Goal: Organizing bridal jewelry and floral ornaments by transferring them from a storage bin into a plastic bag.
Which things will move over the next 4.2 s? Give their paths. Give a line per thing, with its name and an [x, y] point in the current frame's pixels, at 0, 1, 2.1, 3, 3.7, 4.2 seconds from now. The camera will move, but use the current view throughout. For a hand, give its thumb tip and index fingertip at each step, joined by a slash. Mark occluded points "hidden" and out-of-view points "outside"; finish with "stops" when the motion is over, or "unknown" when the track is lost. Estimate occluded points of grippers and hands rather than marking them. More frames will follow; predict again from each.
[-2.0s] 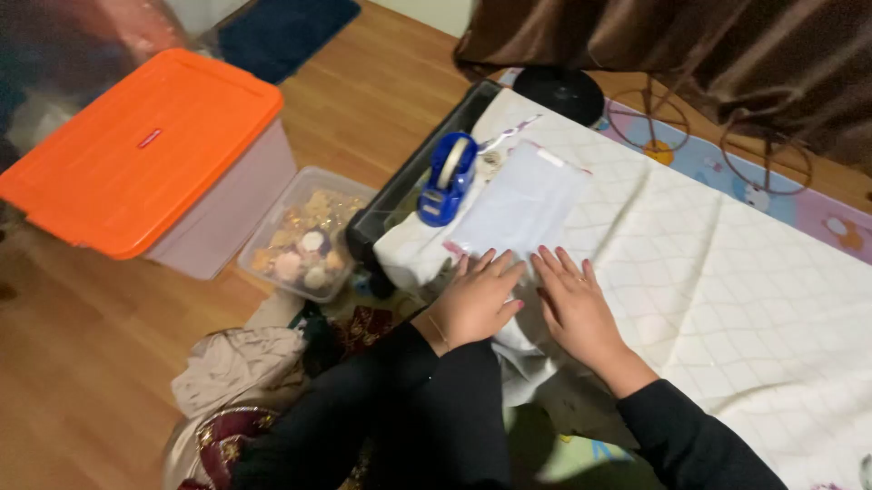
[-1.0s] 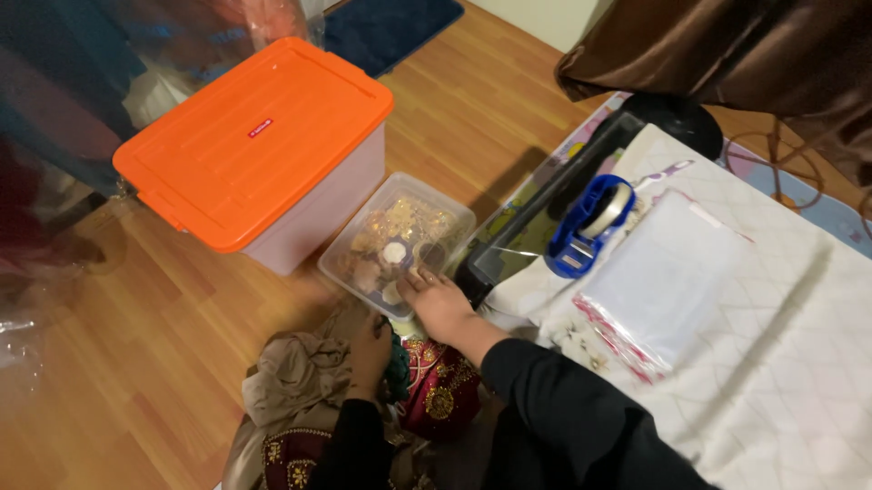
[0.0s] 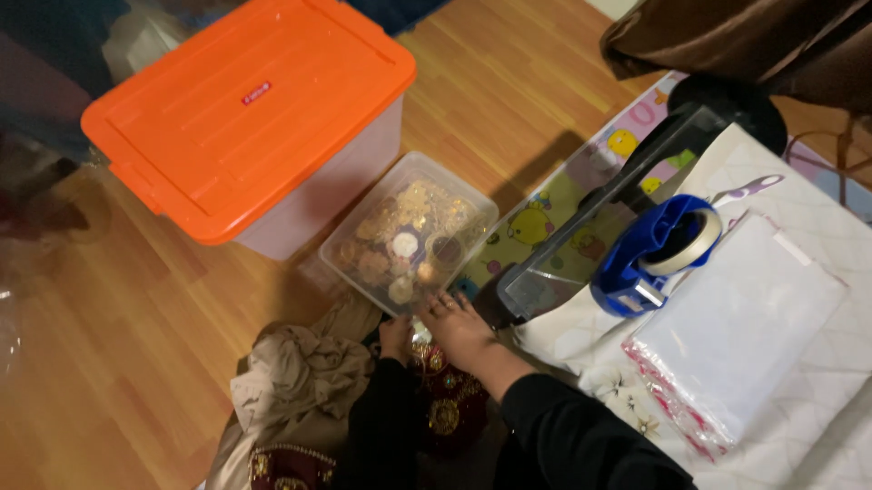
clear plastic box of jewelry and flowers: [410, 238] [383, 290] [344, 410] outside outside outside
clear plastic lid: [410, 234] [381, 286] [340, 408] outside outside outside
stack of gold bangles: hidden hidden [421, 401] outside outside outside
left hand: [409, 312]/[406, 316] [359, 366]/[360, 361] outside outside outside/[819, 488] outside/[817, 484]
right hand: [443, 332]/[422, 312] [438, 338]/[448, 330] outside/[461, 471] outside outside outside

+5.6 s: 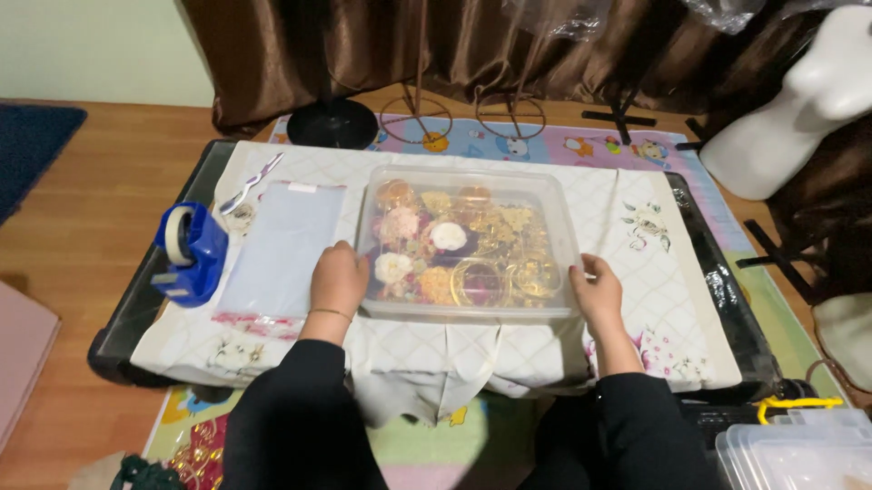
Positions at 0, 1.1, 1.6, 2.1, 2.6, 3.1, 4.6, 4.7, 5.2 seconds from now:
clear plastic lid: [467, 241] [463, 234] [461, 232] [461, 238] [457, 238] [458, 237] [464, 233] [466, 232] [468, 218]
left hand: [361, 261]/[351, 263] [363, 259]/[354, 261] [357, 249]/[352, 254] [354, 257]/[353, 265] [348, 262]/[345, 268] [354, 258]/[349, 265] [451, 309]/[445, 303] [452, 306]/[446, 299] [432, 277]/[413, 250]
right hand: [572, 269]/[583, 259] [576, 263]/[581, 252] [568, 267]/[573, 253] [558, 255]/[560, 271] [560, 253]/[562, 268] [581, 248]/[589, 240] [495, 316]/[503, 305] [502, 312]/[505, 299] [566, 262]/[551, 252]

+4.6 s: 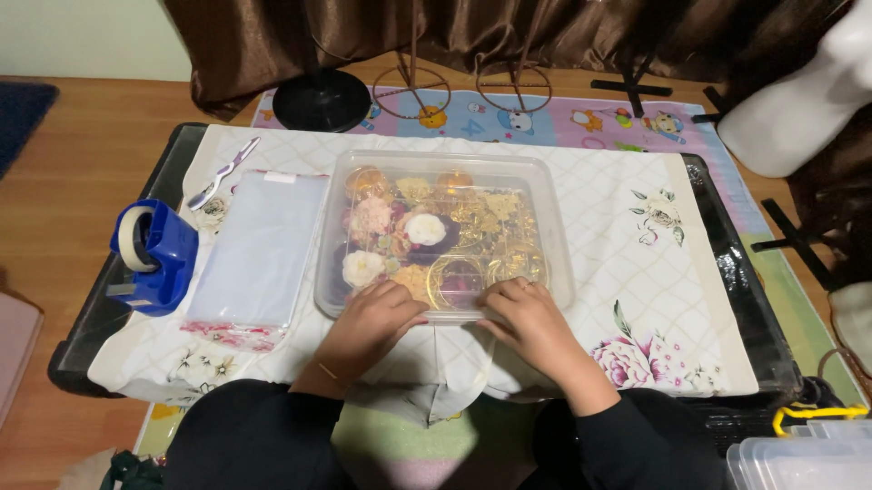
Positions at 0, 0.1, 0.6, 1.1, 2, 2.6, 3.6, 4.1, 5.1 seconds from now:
clear plastic lid: [443, 233] [444, 232] [444, 218] [487, 187] [662, 208] [633, 250] stops
left hand: [427, 319]/[421, 312] [427, 316]/[421, 309] [407, 284]/[381, 257] [404, 293]/[391, 256] [439, 325]/[448, 305] [439, 321]/[452, 307] [392, 325]/[389, 319] [385, 323]/[390, 317] [425, 298]/[437, 300]
right hand: [479, 323]/[487, 311] [486, 319]/[489, 305] [556, 266]/[538, 256] [602, 257]/[587, 255] [762, 269]/[769, 258] [706, 294]/[721, 292] [496, 331]/[500, 318] [511, 331]/[502, 319] [474, 273]/[469, 259]

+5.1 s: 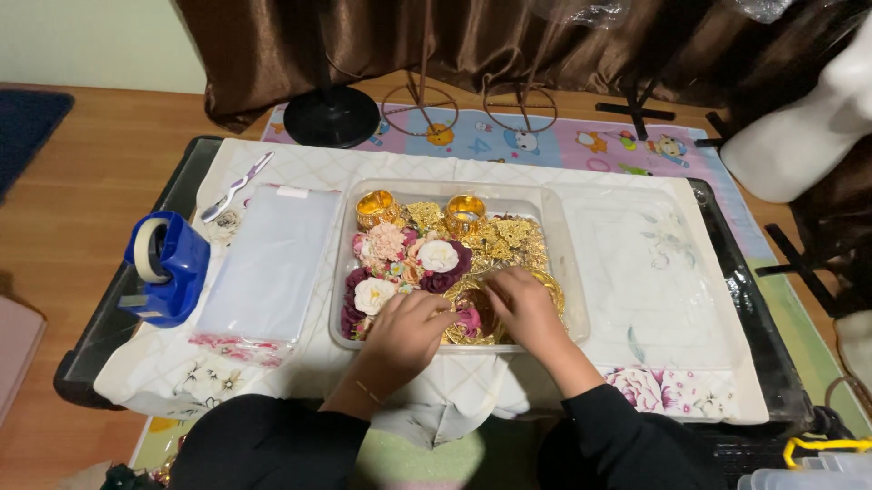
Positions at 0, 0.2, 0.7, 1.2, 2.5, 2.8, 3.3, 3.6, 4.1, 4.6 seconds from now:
stack of gold bangles: [470, 309] [469, 309] [470, 310] [470, 309] [472, 294] [462, 286] [448, 276] [446, 275] [443, 275] [436, 273]
bunch of ornate gold bangles: [541, 293] [541, 293] [541, 293] [541, 293] [541, 293] [541, 293] [528, 288] [530, 286] [521, 276] [538, 259]
left hand: [441, 321]/[453, 323] [431, 324]/[449, 320] [429, 321]/[447, 307] [456, 319]/[439, 299] [454, 293]/[447, 286] [441, 283]/[436, 271] [427, 277]/[420, 268] stops
right hand: [487, 296]/[482, 281] [479, 303]/[475, 272] [488, 302]/[479, 278] [485, 297]/[481, 277] [509, 303]/[507, 275] [502, 284]/[506, 259] [509, 314]/[527, 303] [514, 310]/[525, 300] [534, 296]/[528, 287] [571, 247]/[554, 238]

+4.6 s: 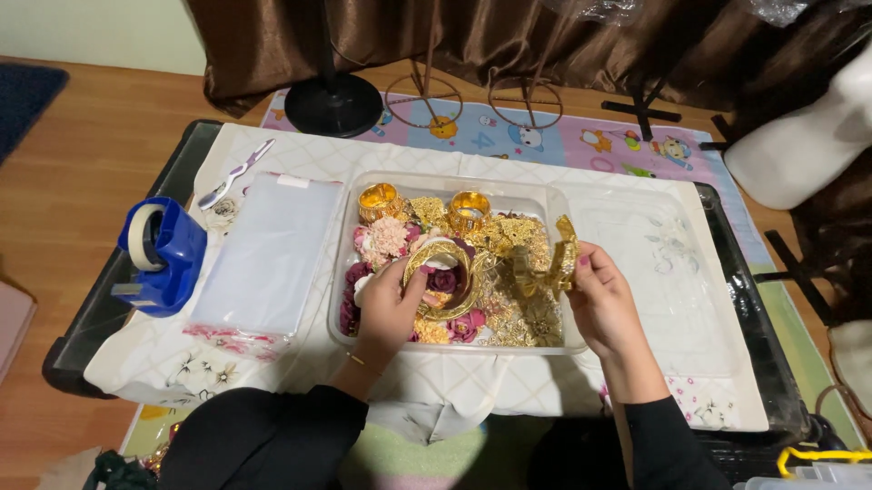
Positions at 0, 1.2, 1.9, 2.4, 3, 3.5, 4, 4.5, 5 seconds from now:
stack of gold bangles: [443, 278] [444, 286] [443, 289] [445, 279] [423, 270] [427, 271] [423, 271] stops
bunch of ornate gold bangles: [548, 265] [537, 299] [515, 311] [506, 316] stops
left hand: [428, 275]/[421, 267] [431, 277]/[425, 268] [428, 277]/[426, 268] [419, 273]/[421, 265] [387, 266]/[383, 246] [335, 291]/[333, 258] [319, 293]/[321, 266] [246, 330]/[245, 326] [227, 337]/[241, 334]
right hand: [580, 253]/[562, 243] [528, 301]/[536, 279] [514, 313]/[520, 273] [471, 319]/[489, 264] [455, 283]/[452, 267] [452, 282]/[456, 261] [449, 282]/[450, 261] stops

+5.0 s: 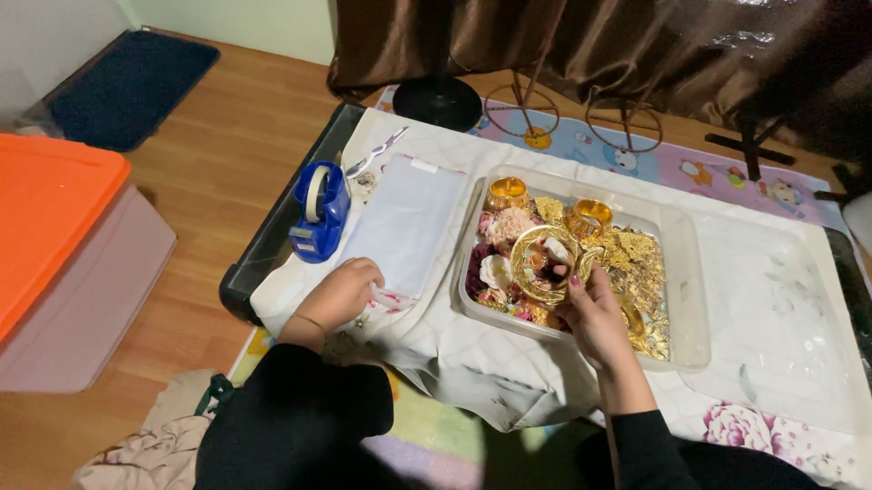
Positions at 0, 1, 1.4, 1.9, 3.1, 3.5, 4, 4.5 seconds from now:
stack of gold bangles: [548, 263] [547, 264] [544, 262] [545, 265] [545, 268] [548, 264] [531, 270] [542, 271]
left hand: [366, 288]/[377, 288] [376, 287]/[388, 273] [364, 291]/[394, 254] [374, 289]/[389, 262] [381, 281]/[394, 256] [392, 261]/[404, 238] [397, 276]/[407, 261] [391, 279]/[392, 263]
right hand: [576, 278]/[576, 256] [576, 276]/[574, 257] [573, 276]/[572, 256] [574, 277]/[572, 256] [574, 280]/[574, 257] [573, 278]/[574, 260] [554, 273]/[565, 261] [447, 289]/[438, 259]

